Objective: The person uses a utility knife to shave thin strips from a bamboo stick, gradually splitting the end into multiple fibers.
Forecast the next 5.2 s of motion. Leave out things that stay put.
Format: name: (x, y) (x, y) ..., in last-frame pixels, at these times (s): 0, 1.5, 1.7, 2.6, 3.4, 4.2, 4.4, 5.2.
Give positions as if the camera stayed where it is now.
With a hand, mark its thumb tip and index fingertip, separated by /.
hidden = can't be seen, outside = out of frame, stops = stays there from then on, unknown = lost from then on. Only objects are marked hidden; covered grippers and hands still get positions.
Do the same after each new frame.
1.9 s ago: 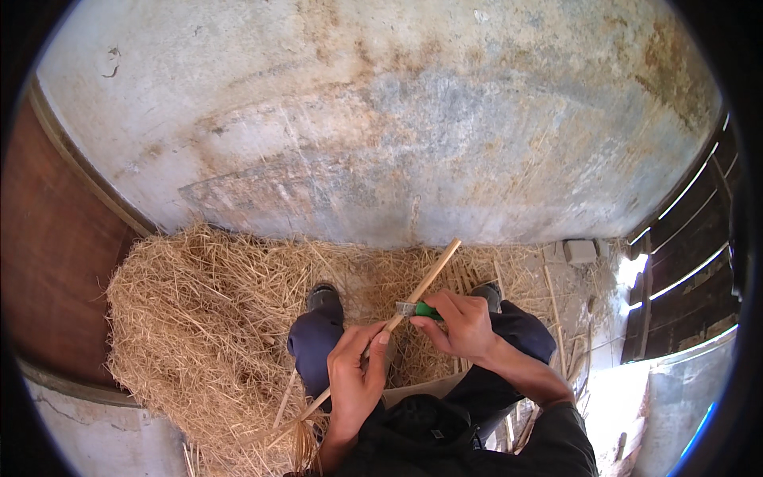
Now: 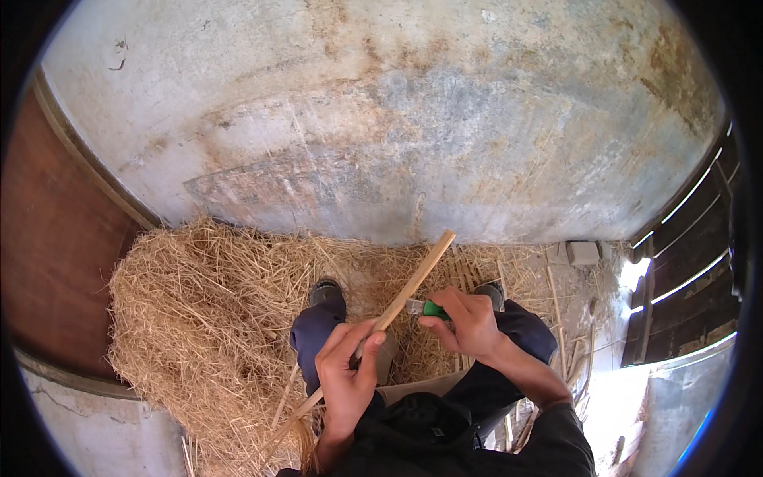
bamboo stick with frayed strips: (353, 363) (350, 365) (355, 364) (359, 362) (351, 364) (354, 366) (352, 379) (358, 365)
green utility knife: (430, 309) (436, 305) (417, 317) (423, 310) (423, 316) (460, 286) (546, 225) (428, 310)
left hand: (378, 335)/(373, 323) (379, 337)/(371, 325) (385, 336)/(377, 324) (388, 336)/(380, 324) (385, 330)/(381, 318) (392, 338)/(384, 330) (385, 357)/(376, 348) (393, 337)/(384, 327)
right hand: (417, 319)/(430, 301) (424, 313)/(438, 299) (407, 327)/(421, 312) (413, 318)/(427, 304) (414, 324)/(427, 305) (450, 287)/(459, 272) (533, 226)/(531, 225) (418, 319)/(431, 302)

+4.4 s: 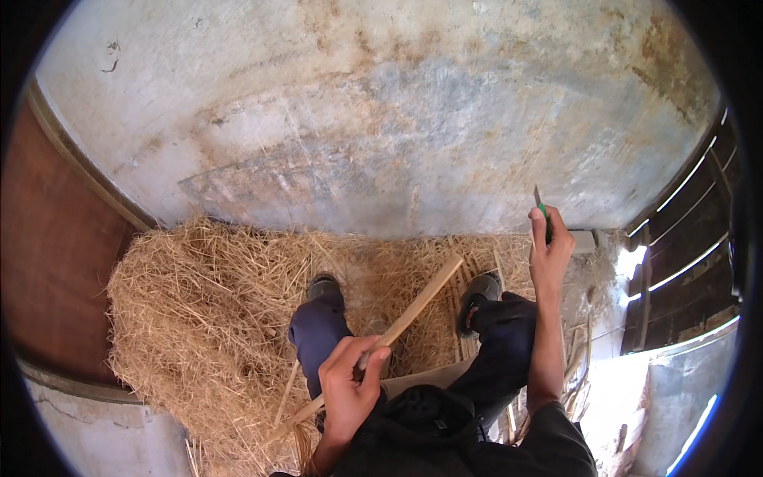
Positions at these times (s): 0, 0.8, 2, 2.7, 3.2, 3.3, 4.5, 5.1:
bamboo stick with frayed strips: (354, 370) (360, 355) (267, 236) (301, 152) (314, 168) (313, 170) (303, 194) (359, 141)
green utility knife: (542, 212) (428, 298) (488, 243) (448, 270) (411, 321) (411, 323) (486, 270) (459, 272)
left hand: (386, 346)/(377, 338) (394, 327)/(384, 316) (381, 240)/(379, 241) (342, 201)/(380, 181) (319, 192)/(354, 182) (318, 192)/(352, 182) (331, 211)/(330, 183) (382, 233)/(392, 204)
right hand: (530, 213)/(528, 213) (418, 307)/(430, 291) (455, 252)/(450, 258) (422, 267)/(407, 277) (397, 331)/(390, 324) (400, 334)/(392, 326) (463, 284)/(460, 290) (424, 281)/(422, 278)

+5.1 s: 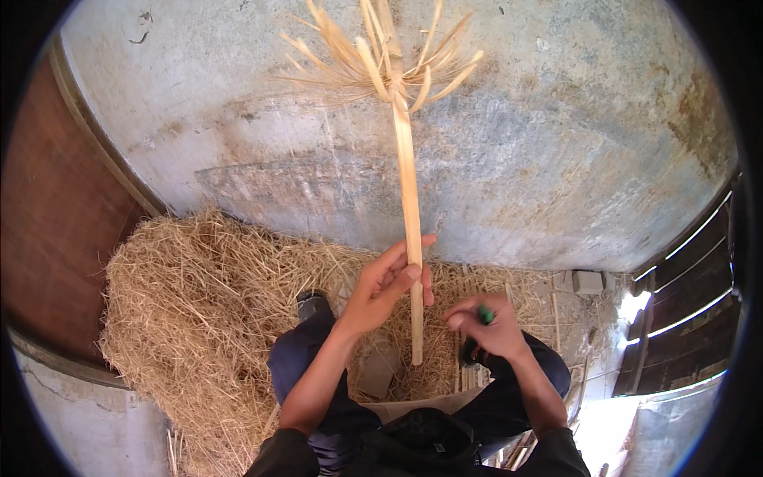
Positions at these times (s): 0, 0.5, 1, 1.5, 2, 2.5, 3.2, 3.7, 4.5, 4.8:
bamboo stick with frayed strips: (407, 167) (482, 183) (528, 181) (518, 191) (525, 197) (526, 196) (524, 198) (522, 201) (522, 201) (492, 218)
green utility knife: (485, 314) (524, 269) (527, 253) (476, 285) (470, 290) (471, 285) (480, 278) (482, 277) (491, 268) (600, 233)
left hand: (419, 269)/(431, 239) (452, 302)/(471, 278) (446, 290)/(449, 311) (445, 297)/(437, 306) (447, 299)/(440, 303) (448, 296)/(441, 303) (444, 298)/(435, 304) (443, 299)/(432, 305) (441, 299)/(432, 307) (423, 313)/(418, 322)
right hand: (449, 319)/(447, 315) (488, 262)/(483, 240) (488, 248)/(485, 237) (463, 295)/(475, 275) (457, 297)/(470, 285) (460, 294)/(473, 279) (468, 281)/(482, 268) (469, 279)/(483, 268) (478, 272)/(491, 263) (592, 223)/(593, 225)

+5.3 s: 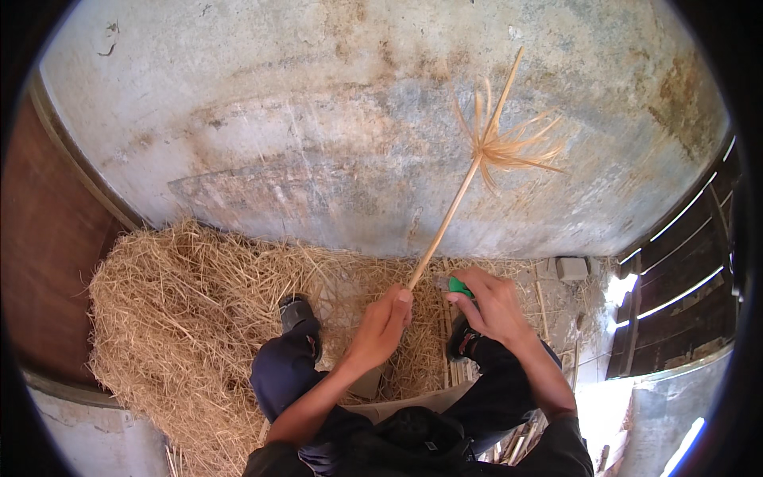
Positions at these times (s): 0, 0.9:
right hand: (448, 296)/(455, 278) (435, 288)/(446, 272)

